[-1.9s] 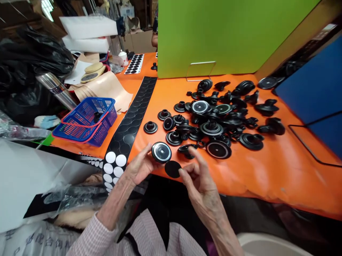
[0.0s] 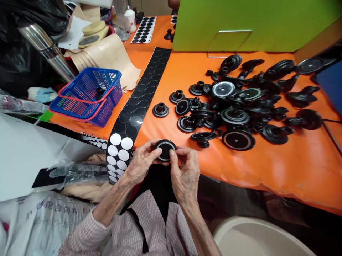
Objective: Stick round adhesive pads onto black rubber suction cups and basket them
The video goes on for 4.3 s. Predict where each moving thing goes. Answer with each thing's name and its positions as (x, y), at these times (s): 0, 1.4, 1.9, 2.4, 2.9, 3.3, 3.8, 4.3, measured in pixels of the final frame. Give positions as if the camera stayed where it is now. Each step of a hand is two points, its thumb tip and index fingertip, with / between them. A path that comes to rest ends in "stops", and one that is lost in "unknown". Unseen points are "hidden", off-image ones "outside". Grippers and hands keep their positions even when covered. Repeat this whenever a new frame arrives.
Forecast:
black rubber suction cup: (165, 150) (104, 93) stops
black rubber suction cup: (203, 139) (203, 139) (203, 139) (203, 139) (204, 138) (204, 147) (195, 152) (193, 153)
long black adhesive pad sheet: (138, 107) (136, 113) (139, 112) (137, 110) (138, 107) stops
round black adhesive pad: hidden hidden (128, 134) (139, 146) (225, 167) (224, 171) (196, 153) (193, 153)
left hand: (165, 149)/(165, 143) (119, 136)/(116, 134) (124, 139)/(126, 138) (142, 145)/(141, 147) (205, 132)/(198, 137) (207, 147)/(200, 140) (198, 158)/(197, 144) (196, 160)/(196, 144)
right hand: (172, 149)/(177, 151) (134, 149)/(127, 141) (124, 137)/(125, 131) (144, 154)/(139, 144) (236, 171)/(227, 171) (237, 173)/(238, 163) (211, 154)/(205, 160) (205, 153)/(201, 158)

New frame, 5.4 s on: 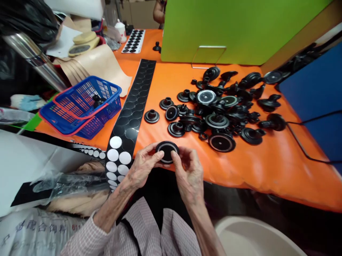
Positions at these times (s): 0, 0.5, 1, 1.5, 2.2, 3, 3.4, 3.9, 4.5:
black rubber suction cup: (167, 152) (98, 82) (76, 118) stops
black rubber suction cup: (176, 129) (176, 129) (176, 129) (176, 129) (176, 129) (167, 139) (168, 150) (168, 154) (167, 153)
long black adhesive pad sheet: (131, 114) (131, 114) (131, 124) (131, 119) (129, 115) stops
round black adhesive pad: (167, 152) (85, 76) hidden hidden hidden hidden hidden hidden hidden
round black adhesive pad: hidden hidden (133, 154) (142, 146) (171, 160) (187, 157) (180, 155) (169, 154) (167, 154)
left hand: (168, 154)/(170, 146) (85, 105)/(91, 106) (127, 155)/(125, 153) (119, 151)/(117, 147) (156, 145)/(155, 142) (166, 131)/(168, 135) (170, 153)/(171, 142) (166, 159)/(170, 145) (168, 155)/(169, 147)
right hand: (174, 153)/(178, 153) (106, 82)/(109, 90) (130, 158)/(133, 148) (145, 148)/(140, 146) (179, 160)/(177, 166) (194, 158)/(191, 157) (189, 154)/(187, 158) (178, 154)/(175, 156) (176, 153)/(175, 157)

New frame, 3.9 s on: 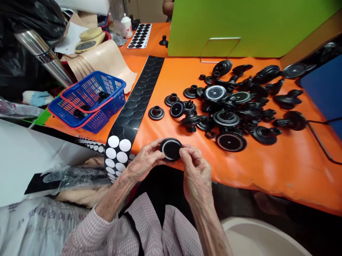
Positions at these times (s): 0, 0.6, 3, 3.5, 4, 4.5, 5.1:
black rubber suction cup: (81, 112) (81, 112) hidden (82, 105) (97, 123) (123, 150) (128, 154)
black rubber suction cup: (171, 149) (170, 149) hidden (105, 101) stops
round black adhesive pad: hidden hidden hidden (81, 105) (95, 122) (122, 150) (127, 153)
left hand: (169, 154)/(173, 141) (170, 150)/(172, 142) (60, 113)/(70, 111) (66, 107)/(80, 104) (83, 126)/(92, 118) (113, 145)/(122, 143) (118, 148)/(124, 156)

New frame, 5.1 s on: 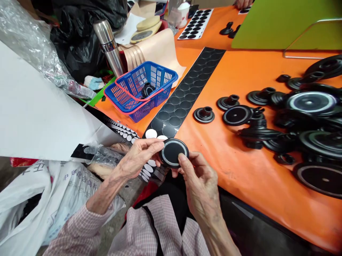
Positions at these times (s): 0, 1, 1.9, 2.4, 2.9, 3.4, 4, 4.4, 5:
black rubber suction cup: (174, 153) (230, 137) (226, 129) stops
black rubber suction cup: (237, 115) (237, 115) (237, 115) (237, 115) (237, 115) (237, 115) (240, 111) (247, 96) (224, 165)
round black adhesive pad: (174, 152) (230, 135) hidden hidden hidden hidden hidden hidden hidden
round black adhesive pad: hidden hidden (162, 127) (162, 127) (167, 132) (199, 149) (260, 182) (257, 193) (263, 185)
left hand: (167, 144)/(169, 154) (151, 120)/(152, 123) (162, 133)/(163, 136) (161, 135)/(165, 132) (164, 140)/(168, 138) (168, 142)/(163, 145) (236, 111)/(244, 104) (258, 97)/(249, 95) (241, 175)/(233, 157)
right hand: (179, 154)/(178, 159) (239, 135)/(244, 138) (170, 139)/(165, 128) (170, 142)/(163, 129) (163, 135)/(164, 131) (186, 153)/(178, 147) (281, 188)/(260, 186) (271, 200)/(256, 193) (283, 190)/(266, 192)

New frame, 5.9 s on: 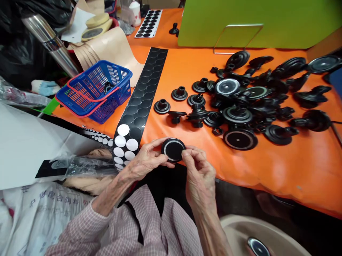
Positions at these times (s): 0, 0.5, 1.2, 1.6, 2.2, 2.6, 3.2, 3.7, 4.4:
black rubber suction cup: (177, 117) (177, 117) (177, 117) (177, 117) (178, 120) (178, 121) (172, 120) (173, 113) (153, 127)
black rubber suction cup: (174, 149) (169, 149) (152, 140) (91, 77) (96, 94) stops
black rubber suction cup: (162, 106) (162, 106) (162, 106) (162, 106) (163, 106) (160, 99) (153, 116) (161, 128) (147, 110)
round black adhesive pad: hidden hidden hidden hidden (178, 119) (178, 120) hidden hidden (151, 126)
round black adhesive pad: (174, 149) (169, 148) (144, 138) (69, 65) hidden hidden hidden hidden hidden
left hand: (174, 157)/(173, 138) (170, 149)/(170, 140) (140, 134)/(146, 128) (85, 72)/(87, 65) (164, 108)/(166, 100) (157, 97)/(161, 101) (151, 104)/(158, 114) (160, 117)/(164, 129) (149, 122)/(152, 124)
right hand: (184, 150)/(180, 154) (178, 150)/(178, 155) (147, 133)/(152, 138) (125, 79)/(126, 80) (179, 130)/(176, 125) (181, 130)/(179, 125) (176, 124)/(176, 116) (177, 112)/(176, 112) (160, 134)/(160, 131)

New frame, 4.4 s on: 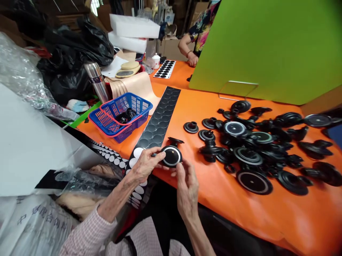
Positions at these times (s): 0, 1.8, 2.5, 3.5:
black rubber suction cup: (175, 142) (175, 142) (175, 142) (183, 166)
long black adhesive pad sheet: (156, 128) (151, 138) (151, 128) (151, 128)
round black adhesive pad: hidden (154, 157) (169, 163) hidden
left hand: (172, 153)/(171, 154) (146, 165)/(144, 164) (168, 149)/(162, 157) (182, 172)/(182, 160)
right hand: (178, 165)/(177, 161) (155, 164)/(152, 162) (177, 165)/(174, 170) unknown

